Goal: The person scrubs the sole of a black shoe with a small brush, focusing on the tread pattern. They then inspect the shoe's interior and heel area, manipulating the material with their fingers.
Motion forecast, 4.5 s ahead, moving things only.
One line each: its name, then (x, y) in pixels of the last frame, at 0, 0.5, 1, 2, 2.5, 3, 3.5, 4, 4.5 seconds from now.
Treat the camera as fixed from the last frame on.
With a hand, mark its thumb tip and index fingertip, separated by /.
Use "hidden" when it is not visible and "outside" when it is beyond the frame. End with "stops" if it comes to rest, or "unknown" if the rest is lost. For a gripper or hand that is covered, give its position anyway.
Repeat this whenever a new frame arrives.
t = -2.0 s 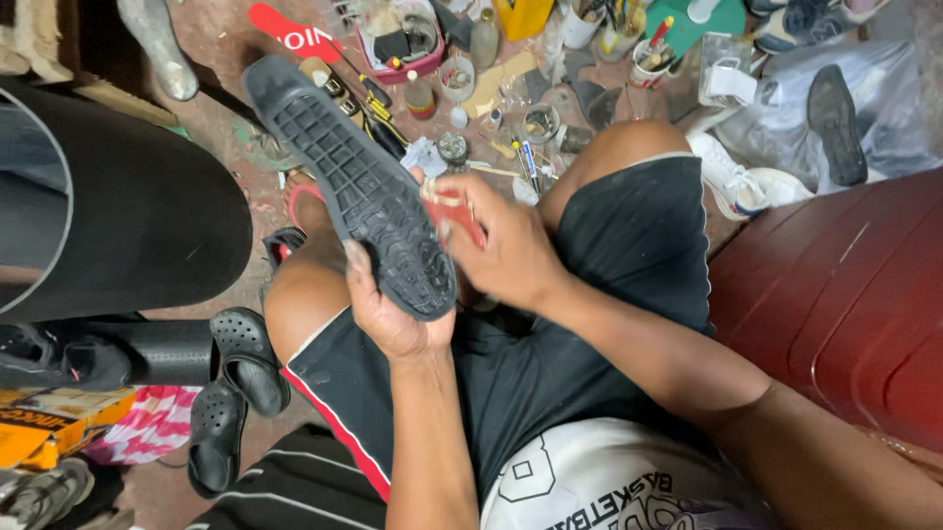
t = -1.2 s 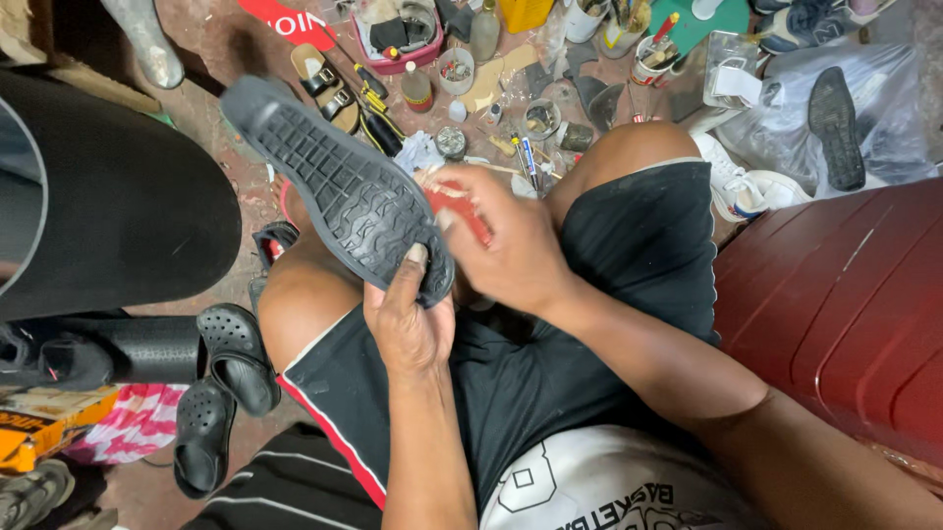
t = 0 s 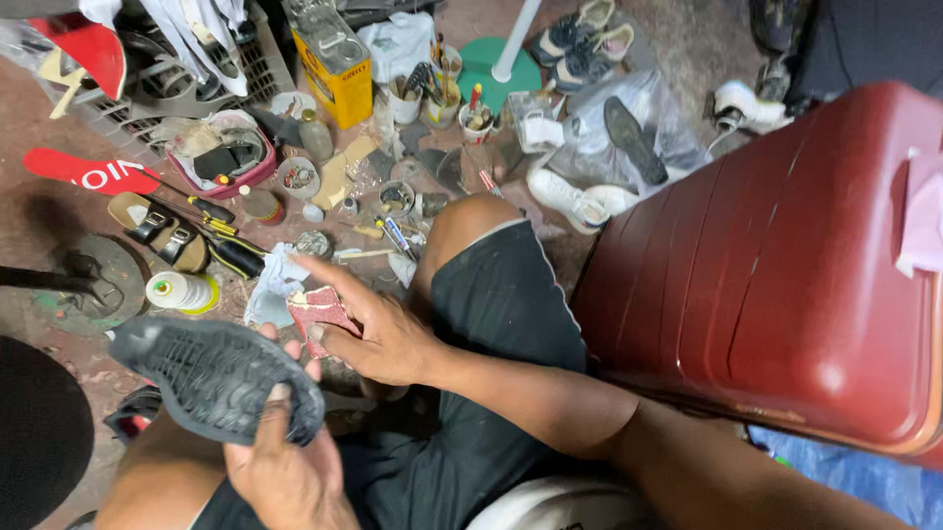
black rubber shoe sole: (218, 377) (215, 350) (209, 343) (210, 338) (207, 344) (213, 331) (230, 327) (247, 369) (210, 368)
folded red and cream sandpaper: (323, 312) (320, 308) (318, 304) (301, 278) (326, 333) (312, 282) (317, 306) (325, 334) (319, 325)
left hand: (289, 390)/(252, 351) (290, 358)/(241, 323) (298, 352)/(267, 321) (297, 345)/(267, 322) (296, 346)/(261, 314) (304, 352)/(274, 326) (306, 350)/(290, 333) (179, 398)/(234, 309) (257, 374)/(254, 319)
right hand: (323, 338)/(296, 273) (344, 287)/(331, 270) (300, 312)/(317, 300) (284, 284)/(298, 272) (304, 336)/(310, 320) (287, 282)/(300, 268) (299, 318)/(295, 306) (309, 350)/(305, 340) (294, 331)/(308, 314)

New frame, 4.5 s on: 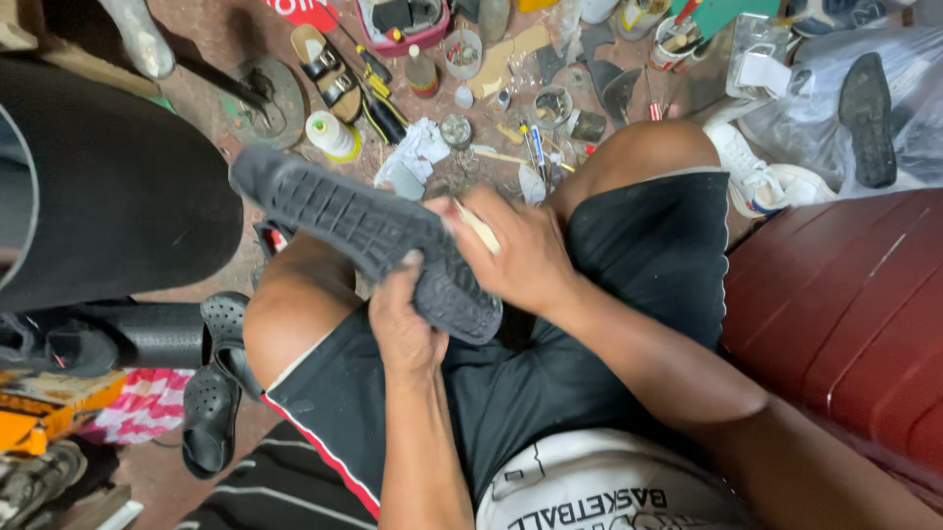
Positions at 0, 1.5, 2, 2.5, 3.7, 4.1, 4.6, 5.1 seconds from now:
black rubber shoe sole: (368, 233) (344, 232) (344, 252) (300, 223) (345, 215) (367, 224) (377, 201) (292, 223)
folded red and cream sandpaper: (474, 225) (466, 256) (460, 255) (444, 335) (444, 302) (451, 279) (438, 312) (488, 281)
left hand: (408, 254)/(414, 197) (321, 263)/(361, 183) (299, 280)/(345, 191) (270, 303)/(364, 180) (308, 253)/(370, 183) (348, 255)/(389, 185) (330, 256)/(399, 178) (335, 298)/(329, 181)
right hand: (449, 223)/(468, 210) (441, 258)/(454, 242) (439, 260)/(449, 244) (432, 341)/(428, 319) (427, 316)/(426, 290) (438, 274)/(438, 264) (423, 318)/(419, 303) (478, 276)/(473, 267)

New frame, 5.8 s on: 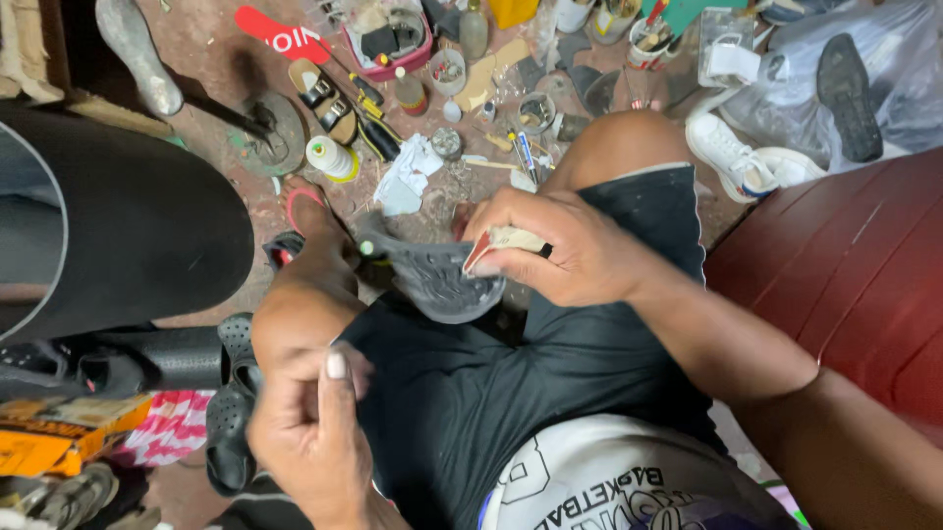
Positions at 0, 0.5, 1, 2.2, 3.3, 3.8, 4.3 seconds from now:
black rubber shoe sole: (435, 275) (471, 292) (453, 302) (458, 310) (438, 297) (461, 310) (466, 310)
folded red and cream sandpaper: (501, 246) (521, 206) (470, 239) (433, 233) (437, 241) (411, 243) (419, 241)
left hand: (353, 348)/(354, 337) (452, 269)/(444, 248) (391, 265)/(423, 216) (397, 274)/(432, 237) (365, 274)/(393, 224) (399, 272)/(430, 247) (427, 277)/(439, 245)
right hand: (482, 267)/(477, 241) (493, 220)/(495, 212) (451, 244)/(462, 230) (420, 239)/(425, 227) (420, 252)/(420, 233) (413, 248)/(407, 236) (423, 248)/(418, 236)

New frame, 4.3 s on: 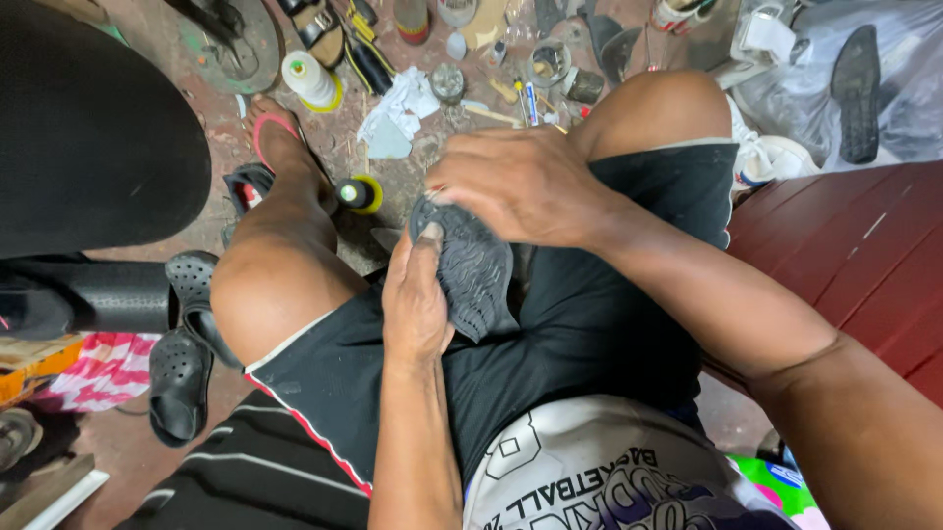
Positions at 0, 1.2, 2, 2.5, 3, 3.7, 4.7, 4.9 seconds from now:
black rubber shoe sole: (471, 272) (451, 269) (447, 258) (456, 265) (463, 263) (456, 262) (473, 259) (453, 256)
folded red and cream sandpaper: (439, 190) (460, 200) (481, 158) (472, 209) (446, 160) (480, 214) (499, 157) (488, 215)
left hand: (432, 232)/(446, 198) (402, 225)/(420, 186) (394, 230)/(416, 191) (418, 232)/(439, 197) (424, 230)/(442, 200) (420, 231)/(438, 205) (440, 234)/(463, 210) (416, 230)/(434, 194)
right hand: (443, 198)/(439, 184) (441, 206)/(447, 186) (455, 164)/(462, 148) (449, 207)/(454, 185) (425, 165)/(434, 142) (456, 215)/(464, 190) (470, 161)/(477, 142) (464, 219)/(471, 197)

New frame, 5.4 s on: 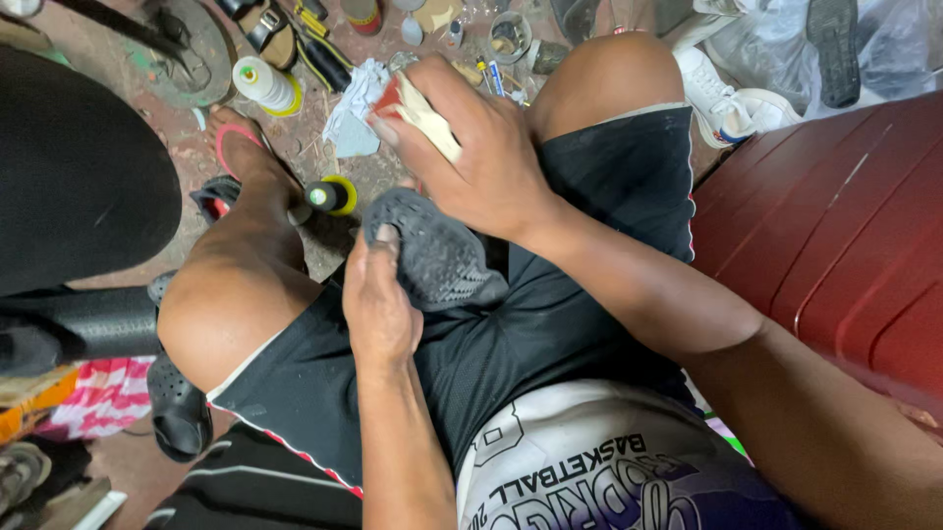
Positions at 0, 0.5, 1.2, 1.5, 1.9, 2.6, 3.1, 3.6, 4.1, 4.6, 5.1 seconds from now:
black rubber shoe sole: (435, 253) (393, 255) (377, 200) (338, 212) (342, 185) (284, 210) (291, 201) (266, 179) (384, 207) (409, 217) (409, 217)
folded red and cream sandpaper: (414, 115) (474, 240) (399, 253) (447, 305) (361, 250) (487, 235) (599, 155) (636, 131) (645, 159) (687, 166) (649, 160)
left hand: (389, 234)/(408, 198) (298, 219)/(320, 178) (310, 237)/(380, 168) (244, 250)/(302, 166) (280, 238)/(346, 167) (209, 294)/(267, 175) (335, 230)/(338, 171) (325, 198)/(340, 193) (369, 213)/(348, 212) (443, 270)/(429, 273) (451, 263)/(444, 252)
right hand: (397, 131)/(413, 110) (456, 256)/(452, 248) (384, 261)/(380, 245) (428, 315)/(420, 300) (355, 262)/(362, 248) (464, 250)/(458, 243) (580, 165)/(580, 142) (620, 145)/(626, 112) (644, 143)/(641, 130) (674, 140)/(679, 116) (626, 171)/(643, 128)

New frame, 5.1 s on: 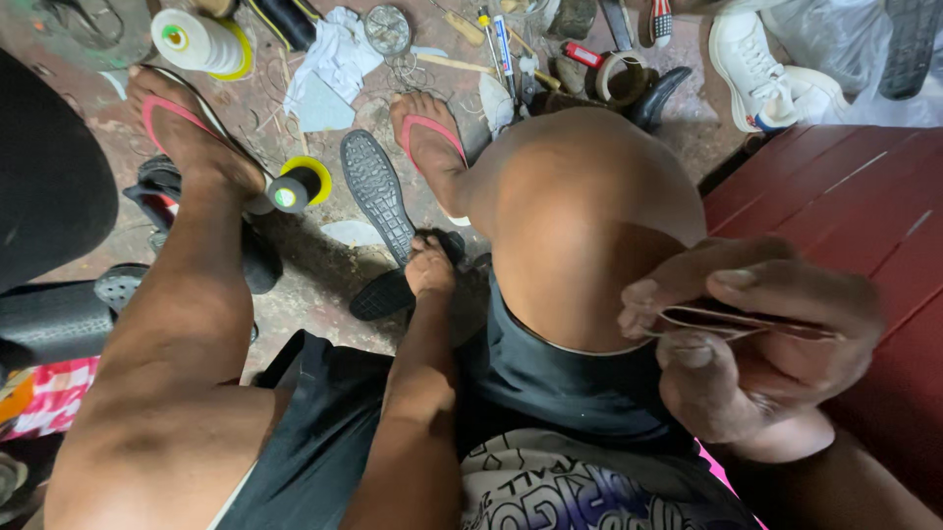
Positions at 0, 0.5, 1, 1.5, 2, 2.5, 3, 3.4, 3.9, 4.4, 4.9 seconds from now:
black rubber shoe sole: (398, 287) (401, 289) (388, 298) (319, 348) (365, 422) (239, 324) (80, 346) (43, 436) (117, 330) (187, 266) (105, 367)
folded red and cream sandpaper: (737, 322) (662, 257) (736, 203) (676, 266) (536, 417) (434, 356) (424, 379) outside outside (316, 494) outside
left hand: (437, 247)/(429, 232) (459, 237)/(455, 231) (432, 244)/(433, 231) (341, 406)/(304, 434) outside/(264, 439) (95, 401)/(171, 244) outside/(21, 282) outside (121, 426)/(234, 305) (200, 413)/(322, 302) (141, 520)/(199, 306)
right hand: (693, 327)/(731, 260) (623, 257)/(673, 212) (704, 215)/(738, 158) (653, 314)/(640, 178) (457, 500)/(431, 350) (381, 387)/(383, 319) (378, 430)/(368, 371) outside outside (296, 506)/(293, 469) outside/(338, 511)

